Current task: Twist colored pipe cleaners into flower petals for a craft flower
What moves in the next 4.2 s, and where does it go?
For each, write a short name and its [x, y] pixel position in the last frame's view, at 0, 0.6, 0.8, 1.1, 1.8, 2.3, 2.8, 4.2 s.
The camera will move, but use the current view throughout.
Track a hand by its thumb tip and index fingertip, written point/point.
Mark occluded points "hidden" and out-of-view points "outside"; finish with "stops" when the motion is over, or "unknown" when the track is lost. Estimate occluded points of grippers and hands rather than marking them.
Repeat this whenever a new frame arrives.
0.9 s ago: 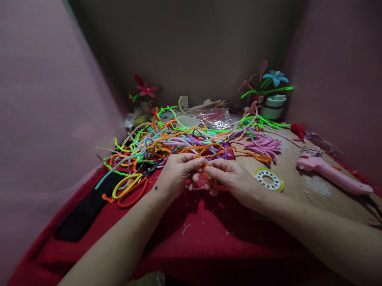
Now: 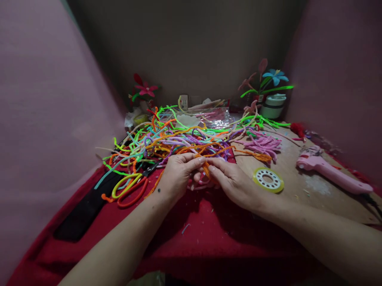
orange pipe cleaner: [206, 168] [205, 166] [206, 166] [210, 174] [211, 174] [208, 177] [209, 179] [210, 163]
left hand: [206, 158]/[205, 166] [204, 156]/[201, 162] [205, 156]/[202, 162] [209, 160]/[205, 170] [208, 161]/[207, 168] [207, 159]/[205, 166] [208, 161]/[206, 168] [212, 167]/[210, 174]
right hand: [209, 167]/[203, 175] [213, 172]/[211, 180] [210, 171]/[204, 181] [206, 169]/[200, 184] [205, 174]/[208, 183] [207, 171]/[212, 181] [206, 175]/[213, 180] [209, 160]/[213, 167]

